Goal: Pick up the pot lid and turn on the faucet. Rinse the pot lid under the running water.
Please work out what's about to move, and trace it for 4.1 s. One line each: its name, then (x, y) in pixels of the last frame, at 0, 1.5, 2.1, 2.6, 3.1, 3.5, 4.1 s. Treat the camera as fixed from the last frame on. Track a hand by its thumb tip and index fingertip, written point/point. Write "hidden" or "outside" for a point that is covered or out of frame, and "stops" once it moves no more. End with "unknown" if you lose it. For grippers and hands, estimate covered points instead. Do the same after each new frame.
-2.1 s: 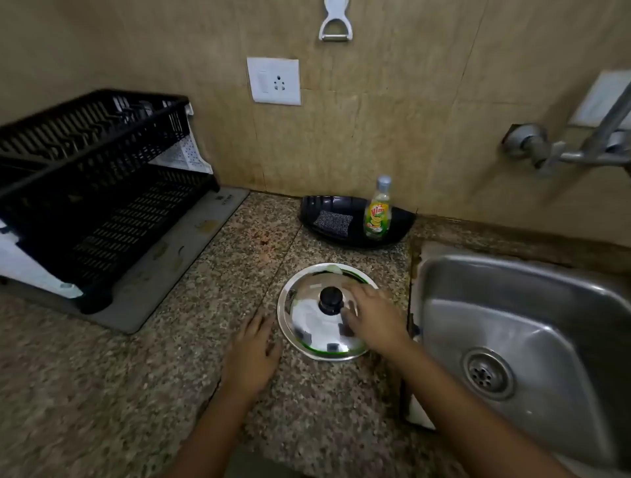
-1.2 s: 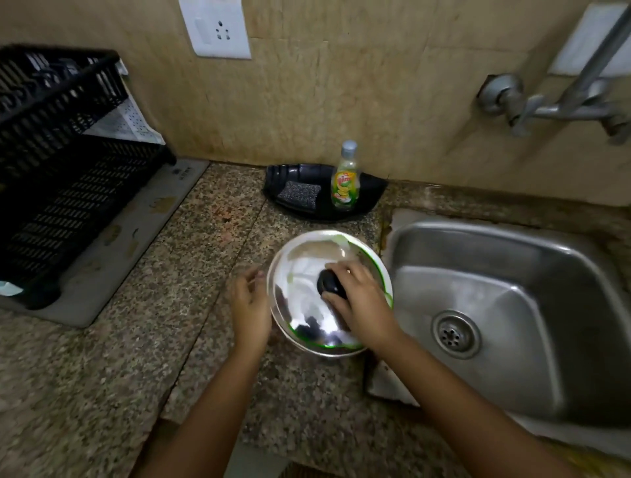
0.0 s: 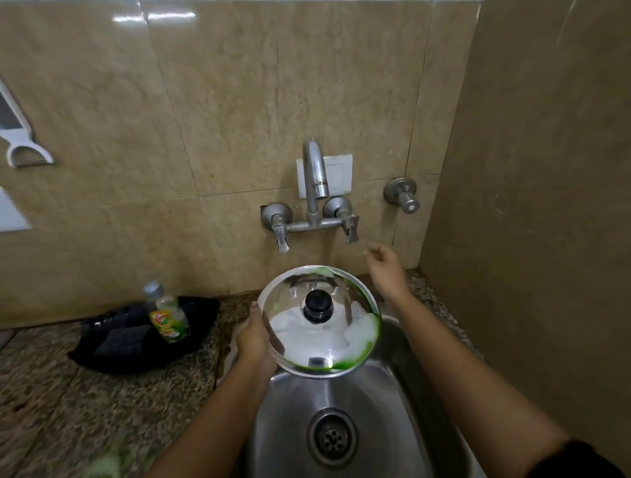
steel pot lid with black knob: (318, 320) (300, 315) (317, 318) (323, 325) (313, 317) (311, 314) (325, 333)
left hand: (258, 302)/(277, 312) (240, 305)/(258, 311) (255, 309)/(278, 318) (265, 297)/(282, 309) (255, 297)/(274, 307) (253, 303)/(273, 309) (271, 304)/(292, 314)
right hand: (362, 253)/(366, 248) (322, 331)/(328, 294) (297, 354)/(276, 331) (320, 286)/(310, 271) (325, 367)/(307, 335) (320, 352)/(317, 316) (300, 294)/(305, 272)

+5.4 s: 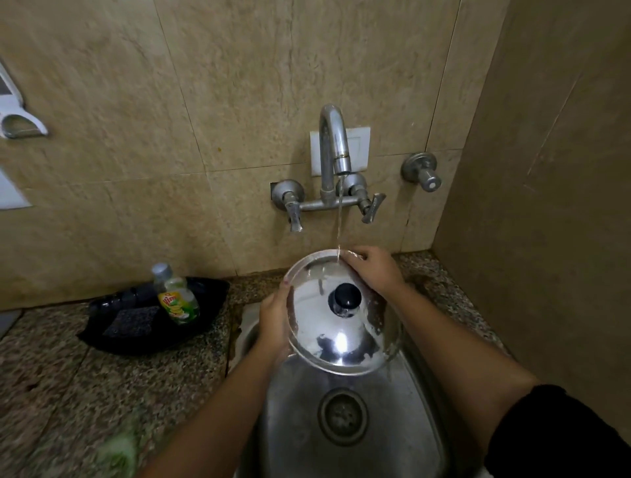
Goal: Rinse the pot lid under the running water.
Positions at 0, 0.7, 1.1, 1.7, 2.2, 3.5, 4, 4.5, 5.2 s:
steel pot lid with black knob: (342, 310) (320, 317) (310, 306) (338, 324) (336, 336) (338, 323) (335, 321) (346, 326) (353, 328)
left hand: (296, 281)/(308, 293) (262, 297)/(278, 308) (254, 291)/(272, 300) (254, 313)/(283, 344) (285, 321)/(306, 327) (283, 301)/(303, 314) (285, 299)/(301, 313) (316, 303)/(316, 301) (323, 290)/(325, 289)
right hand: (338, 250)/(341, 251) (320, 364)/(312, 327) (349, 298)/(350, 271) (361, 298)/(362, 300) (377, 312)/(385, 311) (337, 354)/(321, 321) (352, 326)/(341, 295) (338, 242)/(347, 271) (349, 239)/(350, 259)

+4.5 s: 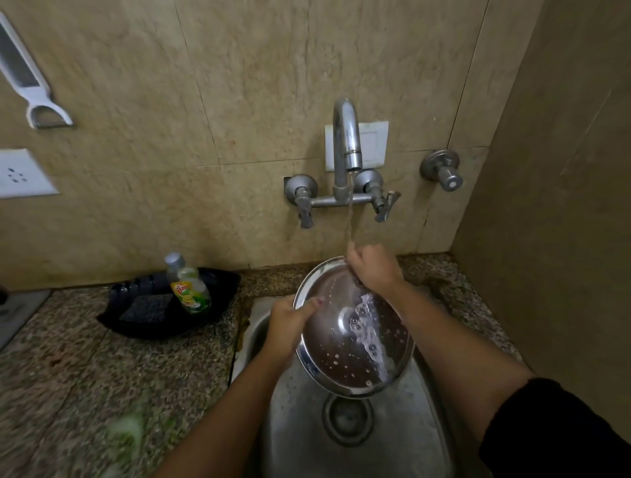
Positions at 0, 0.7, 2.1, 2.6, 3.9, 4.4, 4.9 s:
steel pot lid with black knob: (353, 326) (359, 329) (361, 316) (365, 321) (340, 318) (338, 295) (350, 315)
left hand: (323, 301)/(323, 300) (330, 289)/(333, 288) (299, 282)/(318, 293) (304, 284)/(323, 300) (311, 279)/(315, 275) (304, 273)/(306, 268) (325, 273)/(325, 271)
right hand: (349, 240)/(357, 271) (360, 237)/(360, 258) (333, 270)/(350, 237) (338, 273)/(350, 239) (344, 248)/(359, 265) (344, 229)/(350, 253) (330, 247)/(350, 266)

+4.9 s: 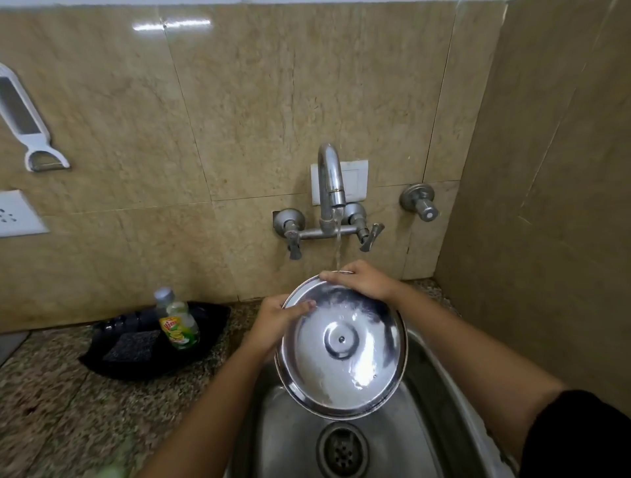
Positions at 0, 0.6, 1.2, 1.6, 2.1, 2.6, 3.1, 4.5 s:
left hand: (315, 303)/(315, 301) (321, 302)/(319, 300) (302, 299)/(306, 301) (299, 297)/(306, 310) (289, 305)/(308, 321) (287, 308)/(304, 326) (282, 313)/(297, 327) (313, 309)/(315, 319)
right hand: (319, 277)/(339, 295) (305, 285)/(333, 287) (330, 263)/(349, 280) (345, 273)/(363, 296) (315, 309)/(328, 274) (326, 300)/(342, 267) (363, 382)/(342, 364) (316, 291)/(332, 297)

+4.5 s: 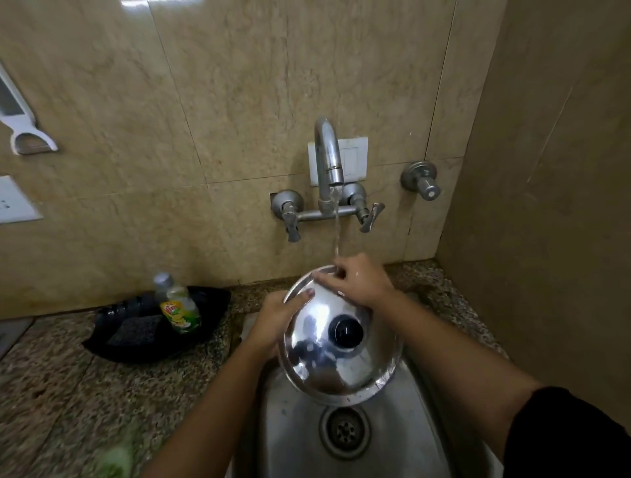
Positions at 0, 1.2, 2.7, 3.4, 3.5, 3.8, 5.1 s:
steel pot lid with black knob: (341, 334) (338, 331) (384, 298) (310, 304) (312, 304) (341, 306) (322, 317)
left hand: (313, 291)/(314, 301) (311, 282)/(312, 299) (345, 255)/(352, 271) (254, 280)/(263, 286) (257, 283)/(268, 291) (294, 281)/(301, 298) (267, 291)/(282, 299)
right hand: (315, 272)/(332, 279) (319, 273)/(337, 278) (400, 277)/(397, 259) (367, 295)/(360, 270) (363, 306)/(362, 277) (378, 319)/(375, 285) (375, 287)/(365, 274)

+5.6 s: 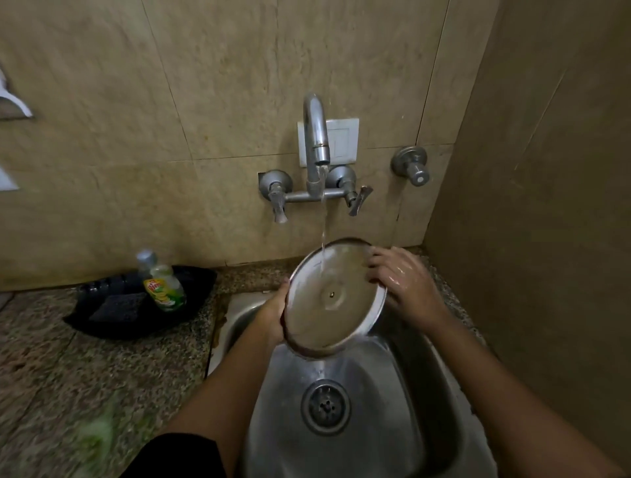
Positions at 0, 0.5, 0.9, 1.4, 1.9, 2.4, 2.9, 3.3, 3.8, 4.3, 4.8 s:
steel pot lid with black knob: (334, 297) (330, 293) (360, 288) (333, 292) (324, 291) (312, 293) (298, 298) (351, 297) (361, 294) (331, 281) (342, 290)
left hand: (295, 277)/(309, 295) (272, 264)/(288, 270) (311, 260)/(321, 262) (289, 266)/(300, 275) (271, 265)/(279, 274) (259, 273)/(268, 291) (221, 292)/(246, 298) (286, 329)/(302, 293) (316, 314)/(330, 299) (281, 263)/(286, 272) (292, 269)/(302, 273)
right hand: (369, 283)/(367, 274) (371, 258)/(364, 258) (403, 267)/(402, 265) (303, 254)/(314, 225) (336, 260)/(329, 233) (359, 315)/(344, 290) (338, 277)/(334, 270) (392, 282)/(389, 276) (399, 270)/(393, 269) (383, 262)/(378, 277) (393, 278)/(388, 286)

